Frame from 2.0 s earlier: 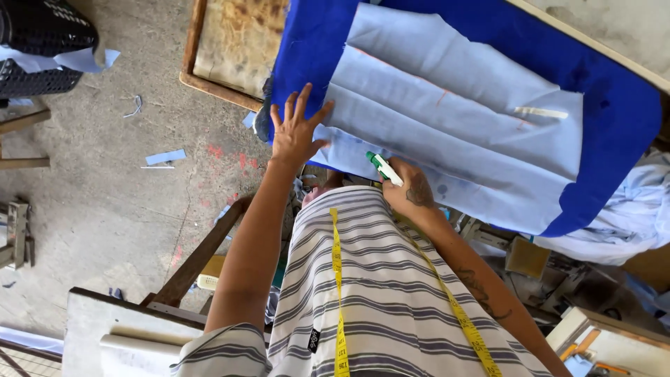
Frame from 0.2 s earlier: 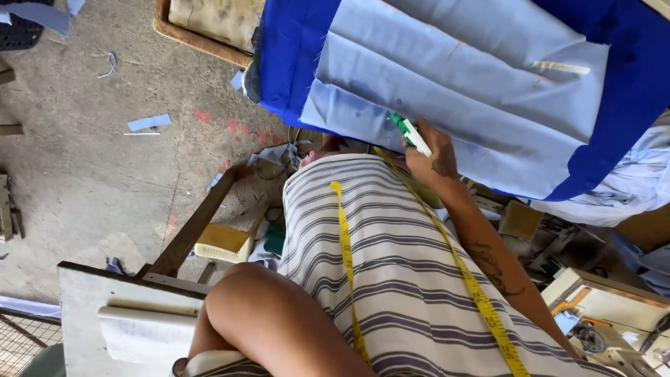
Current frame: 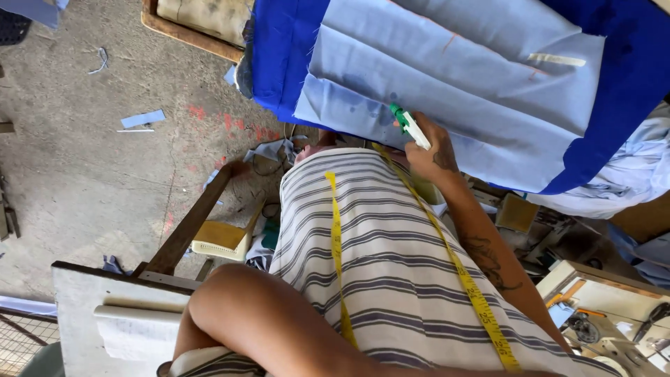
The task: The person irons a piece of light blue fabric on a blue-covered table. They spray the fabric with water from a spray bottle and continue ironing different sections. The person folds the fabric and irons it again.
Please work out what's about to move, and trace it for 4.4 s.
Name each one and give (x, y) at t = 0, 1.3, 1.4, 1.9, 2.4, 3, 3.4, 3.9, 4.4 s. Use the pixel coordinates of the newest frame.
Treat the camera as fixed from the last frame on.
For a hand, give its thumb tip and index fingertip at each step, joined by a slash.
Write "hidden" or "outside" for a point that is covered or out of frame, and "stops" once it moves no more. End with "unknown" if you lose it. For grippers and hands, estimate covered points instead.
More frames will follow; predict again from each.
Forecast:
light blue fabric piece: (450, 80) (450, 80) (450, 80) (450, 80) (450, 72) (431, 68) stops
spray bottle with green and white nozzle: (417, 147) (498, 218) (502, 217) (498, 214) (501, 211) (513, 202) (513, 209) (545, 188) (540, 135)
right hand: (418, 142)/(405, 129) (493, 192)/(489, 183) (501, 194)/(496, 184) (495, 195)/(497, 183) (500, 199)/(501, 177) (516, 192)/(518, 172) (511, 202)/(524, 170) (541, 184)/(527, 163) (540, 125)/(525, 122)

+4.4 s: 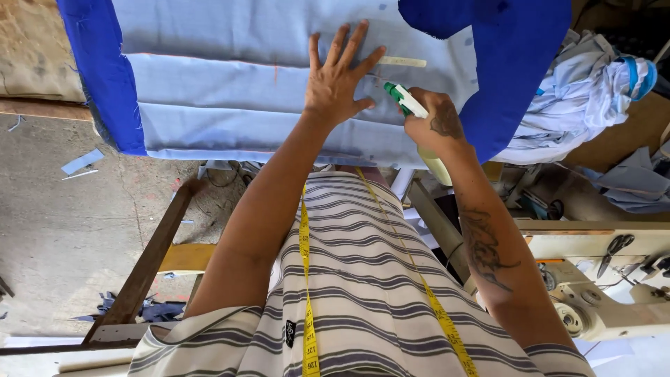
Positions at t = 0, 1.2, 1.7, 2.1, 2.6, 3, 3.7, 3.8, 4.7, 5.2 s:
spray bottle with green and white nozzle: (422, 128) (398, 118) (377, 113) (362, 112) (336, 107) (315, 105) (273, 106) (263, 107) (216, 104) (255, 106)
left hand: (372, 102)/(385, 46) (336, 88)/(342, 47) (295, 83)/(289, 44) (264, 82)/(252, 38) (238, 74)/(222, 34) (206, 73)/(194, 35) (156, 66)/(142, 26) (150, 64)/(130, 23) (161, 85)/(129, 15) (159, 85)/(127, 15)
right hand: (420, 117)/(405, 116) (389, 104)/(384, 108) (369, 102)/(363, 104) (351, 103)/(347, 105) (327, 99)/(318, 98) (309, 95)/(301, 91) (266, 97)/(253, 95) (258, 98)/(242, 96) (204, 93)/(194, 92) (235, 94)/(233, 95)

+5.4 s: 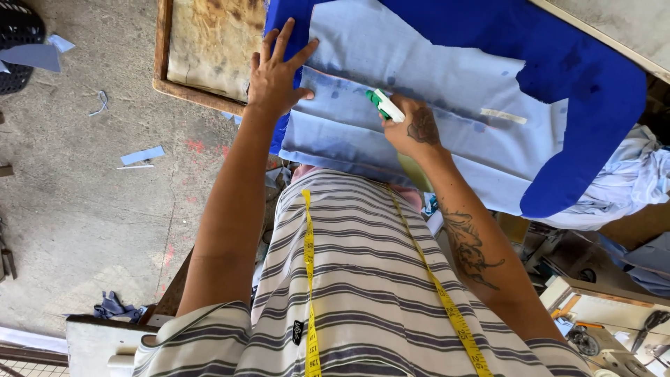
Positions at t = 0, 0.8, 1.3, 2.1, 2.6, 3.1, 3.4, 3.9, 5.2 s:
light blue fabric piece: (419, 108) (419, 108) (419, 108) (419, 108) (419, 108) (419, 108) (419, 108) (419, 108) (442, 121)
spray bottle with green and white nozzle: (400, 130) (423, 145) (440, 159) (451, 166) (498, 184) (533, 183) (604, 190) outside outside
left hand: (310, 97)/(318, 39) (311, 95)/(317, 40) (311, 95)/(318, 40) (311, 95)/(319, 39) (314, 94)/(321, 38) (394, 97)/(407, 68) (457, 106)/(473, 88) (487, 136)/(497, 123) (348, 28)/(345, 33)
right hand: (388, 118)/(384, 118) (416, 133)/(405, 129) (434, 142)/(420, 136) (434, 148)/(427, 141) (477, 173)/(469, 163) (494, 165)/(491, 160) (555, 182)/(545, 162) outside (567, 148)/(573, 159)

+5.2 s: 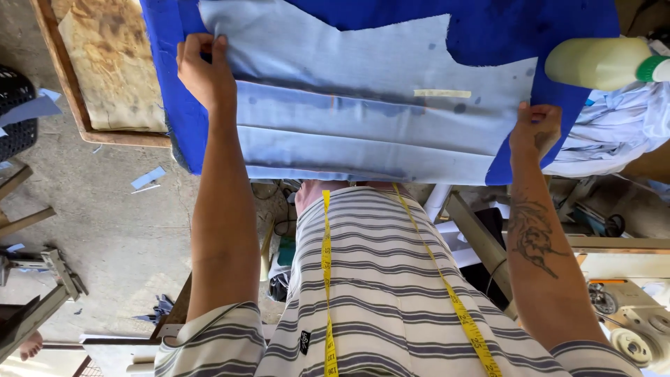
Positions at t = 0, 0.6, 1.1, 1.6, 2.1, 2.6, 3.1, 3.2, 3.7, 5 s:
light blue fabric piece: (366, 103) (357, 104) (324, 119) stops
chrome iron with grey-blue handle: hidden hidden outside (314, 33) (422, 103) (463, 102) (484, 126) (480, 130) (485, 130) (463, 123)
left hand: (219, 38)/(216, 45) (230, 107)/(191, 79) (251, 140)/(205, 88) (246, 113)/(202, 90) (217, 45)/(197, 30) (163, 139)/(170, 145) (178, 134)/(162, 128) (262, 116)/(259, 100) (417, 128)/(426, 86) (416, 125)/(415, 82)
right hand: (525, 99)/(534, 110) (485, 137)/(505, 138) (229, 8)/outside (354, 42)/(350, 18) (461, 115)/(485, 109) (477, 120)/(516, 118) (497, 147)/(523, 151) (490, 149)/(518, 153) (481, 151)/(514, 151) (459, 138)/(496, 143)

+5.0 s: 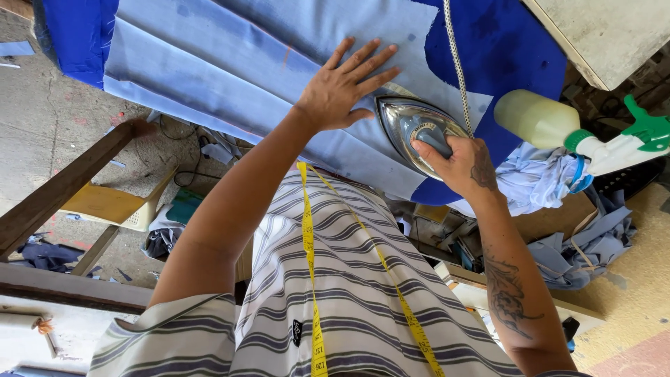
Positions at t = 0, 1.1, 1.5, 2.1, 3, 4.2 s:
chrome iron with grey-blue handle: (424, 134) (421, 132) (442, 144) (420, 131) (406, 122) (376, 107)
left hand: (380, 117)/(396, 70) (341, 93)/(359, 54) (352, 93)/(373, 67) (368, 117)/(395, 72) (350, 87)/(371, 54) (306, 66)/(315, 29)
right hand: (416, 148)/(445, 166) (411, 150)/(445, 170) (435, 158)/(458, 179) (411, 148)/(444, 167) (399, 141)/(432, 159) (367, 124)/(409, 141)

